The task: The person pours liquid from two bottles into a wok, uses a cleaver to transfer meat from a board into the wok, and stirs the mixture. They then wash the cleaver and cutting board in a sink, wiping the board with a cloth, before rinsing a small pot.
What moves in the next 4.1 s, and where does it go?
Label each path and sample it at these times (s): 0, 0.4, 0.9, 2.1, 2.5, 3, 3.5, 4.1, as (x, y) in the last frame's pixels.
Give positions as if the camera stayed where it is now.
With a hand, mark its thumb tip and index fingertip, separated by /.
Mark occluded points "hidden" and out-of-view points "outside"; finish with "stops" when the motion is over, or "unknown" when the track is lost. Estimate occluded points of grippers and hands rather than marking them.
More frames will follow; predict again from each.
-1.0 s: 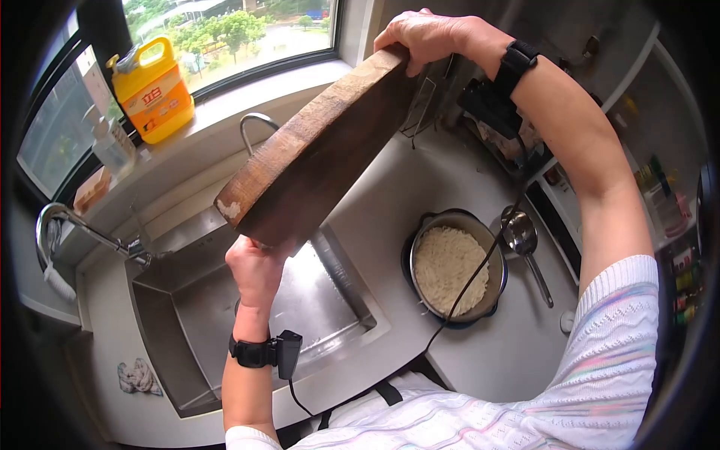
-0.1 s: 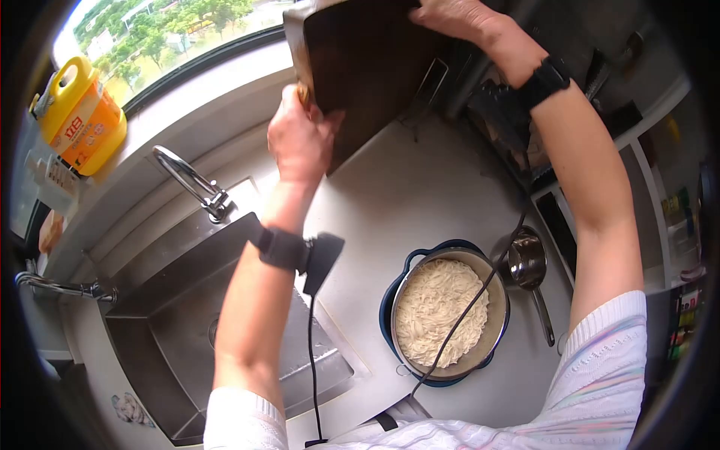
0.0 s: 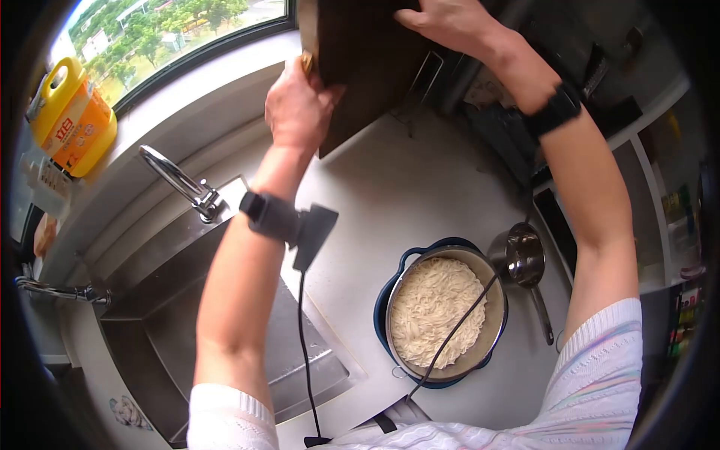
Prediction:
thick wooden cutting board: (362, 62) (369, 66) (366, 73) (382, 54) stops
small steel pot with long handle: (520, 256) (520, 256) (520, 256) (520, 256) (520, 256) (520, 256) (417, 272) (211, 416)
left hand: (341, 87)/(309, 74) (355, 51)/(327, 35) (328, 61)/(301, 29) outside/(399, 439) (466, 438)/(473, 425) outside/(426, 444) outside (188, 441)/(184, 431)
right hand: (413, 14)/outside (513, 201)/(502, 172) (529, 315)/(525, 295) (519, 446)/(521, 439) (541, 414)/(540, 405) (535, 320)/(541, 307) (483, 399)/(485, 389) outside

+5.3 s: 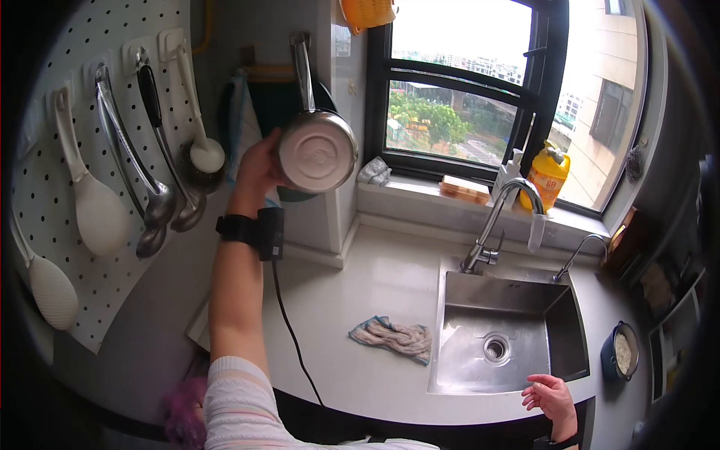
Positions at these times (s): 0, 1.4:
crumpled grey dishcloth: (391, 337) (520, 396)
left hand: (275, 130)/(294, 134) (525, 396)/(535, 382)
right hand: (537, 383)/(530, 380) (584, 449)/(579, 448)

